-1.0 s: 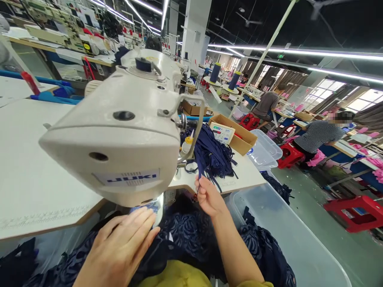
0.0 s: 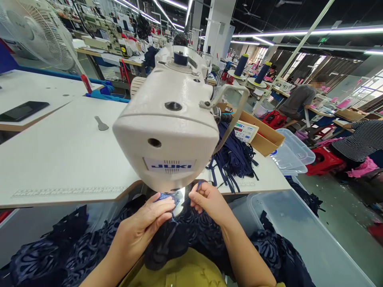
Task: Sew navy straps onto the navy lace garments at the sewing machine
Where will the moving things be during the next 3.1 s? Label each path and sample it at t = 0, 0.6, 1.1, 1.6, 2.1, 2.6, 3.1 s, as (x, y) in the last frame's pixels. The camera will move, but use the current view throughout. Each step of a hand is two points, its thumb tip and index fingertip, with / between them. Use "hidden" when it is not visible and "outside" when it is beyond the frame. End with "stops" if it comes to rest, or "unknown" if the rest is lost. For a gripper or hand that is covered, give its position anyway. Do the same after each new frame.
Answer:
navy lace garment: (169, 235) (168, 238) (171, 232) (173, 231) (176, 229) (179, 231) (183, 227)
right hand: (188, 193)/(191, 196) (181, 194)/(184, 195) (180, 194)/(183, 196) (184, 188)/(186, 189) (183, 189)/(183, 195) (181, 177)/(177, 180) (179, 177)/(173, 172)

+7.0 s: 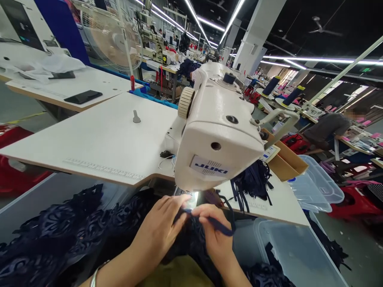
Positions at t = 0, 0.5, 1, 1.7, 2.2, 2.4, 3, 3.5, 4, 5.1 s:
navy lace garment: (190, 235) (189, 229) (187, 231) (191, 247) (195, 257) (197, 254) (201, 260) (192, 235) (192, 242) (198, 237)
navy strap: (217, 224) (207, 274) (206, 276) (220, 250) (212, 214) (210, 213) hidden hidden hidden hidden
left hand: (186, 214)/(189, 204) (176, 217)/(182, 215) (176, 217)/(182, 215) (185, 229)/(189, 231) (192, 236)/(188, 249) (190, 236)/(188, 245) unknown
right hand: (202, 216)/(198, 217) (187, 247)/(186, 246) (187, 247)/(185, 244) (200, 232)/(197, 233) (201, 209)/(199, 213) (202, 213)/(197, 214) (193, 262)/(191, 257) (225, 179)/(226, 177) (224, 181)/(224, 182) (214, 230)/(205, 219)

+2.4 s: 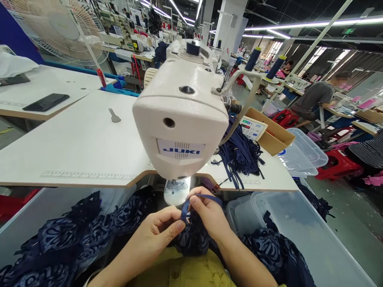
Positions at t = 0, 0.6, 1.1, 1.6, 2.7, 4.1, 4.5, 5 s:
navy lace garment: (193, 235) (198, 239) (188, 219) (188, 225) (192, 220) (191, 216) (196, 213) (211, 241)
right hand: (193, 198)/(189, 200) (191, 242)/(189, 239) (218, 164)/(219, 161) (217, 166)/(218, 167) (207, 211)/(197, 203) (212, 208)/(204, 208) (192, 219)/(193, 207) (209, 224)/(206, 217)

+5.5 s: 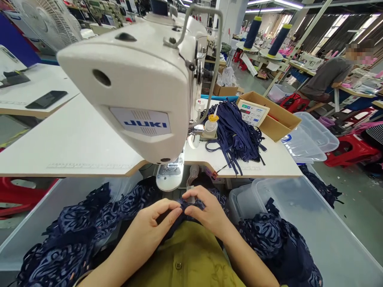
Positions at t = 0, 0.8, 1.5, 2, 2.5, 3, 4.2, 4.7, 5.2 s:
navy lace garment: (187, 209) (180, 203) (181, 201) (180, 201) (171, 207) (172, 208) (176, 202) stops
small gray metal blade: hidden (186, 198) (175, 200) (170, 199) (183, 194) (173, 199) (172, 200) (188, 191) (175, 198)
left hand: (181, 209)/(182, 213) (169, 207)/(173, 206) (168, 209)/(174, 208) (166, 214)/(175, 207) (166, 202)/(168, 208) (167, 206)/(170, 209) (167, 209)/(174, 207) (170, 206)/(173, 210) (167, 208)/(171, 208)
right hand: (184, 208)/(184, 199) (189, 199)/(186, 196) (185, 207)/(176, 196) (181, 206)/(171, 193) (185, 199)/(178, 195) (179, 207)/(172, 197) (180, 204)/(172, 196) (190, 195)/(183, 188) (181, 205)/(172, 196)

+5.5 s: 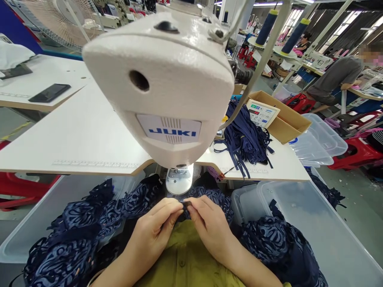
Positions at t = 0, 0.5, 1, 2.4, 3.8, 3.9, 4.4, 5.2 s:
navy lace garment: (187, 207) (184, 213) (183, 214) (189, 212) (172, 240) (171, 242) (176, 238) (181, 230)
navy strap: hidden hidden hidden hidden (205, 198) (205, 197) (202, 195) (196, 196)
small gray metal blade: (187, 204) (187, 202) (188, 203) hidden (220, 155) stops
left hand: (177, 214)/(185, 212) (179, 212)/(182, 214) (180, 210)/(182, 212) (177, 212)/(180, 215) (189, 204)/(198, 207) (192, 205)/(198, 207) (194, 209)/(201, 207) (195, 207)/(196, 213)
right hand: (192, 209)/(184, 203) (191, 207)/(184, 207) (193, 210)/(185, 203) (212, 175)/(208, 174) (201, 182)/(194, 190) (202, 183)/(195, 190) (199, 180)/(193, 187) (199, 215)/(193, 207)

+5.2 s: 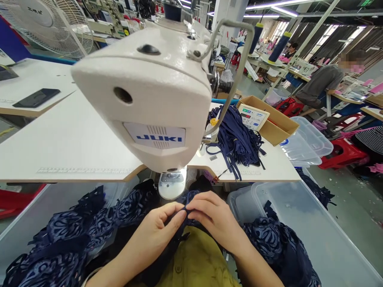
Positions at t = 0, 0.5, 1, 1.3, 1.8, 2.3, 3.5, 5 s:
navy lace garment: (174, 235) (174, 235) (173, 235) (176, 232) (178, 231) (178, 226) (186, 206) (185, 204)
navy strap: (189, 199) (185, 205) (182, 205) (200, 204) (196, 191) (187, 193) hidden hidden
left hand: (187, 211)/(189, 217) (185, 210)/(189, 215) (181, 205)/(188, 208) (183, 207)/(191, 207) (186, 208)/(193, 212) (186, 206)/(182, 223) (162, 201)/(181, 184) (161, 198)/(178, 181)
right hand: (191, 218)/(186, 211) (191, 213)/(186, 212) (214, 190)/(209, 196) (195, 205)/(190, 205) (192, 199)/(191, 200) (187, 199)/(184, 200) unknown

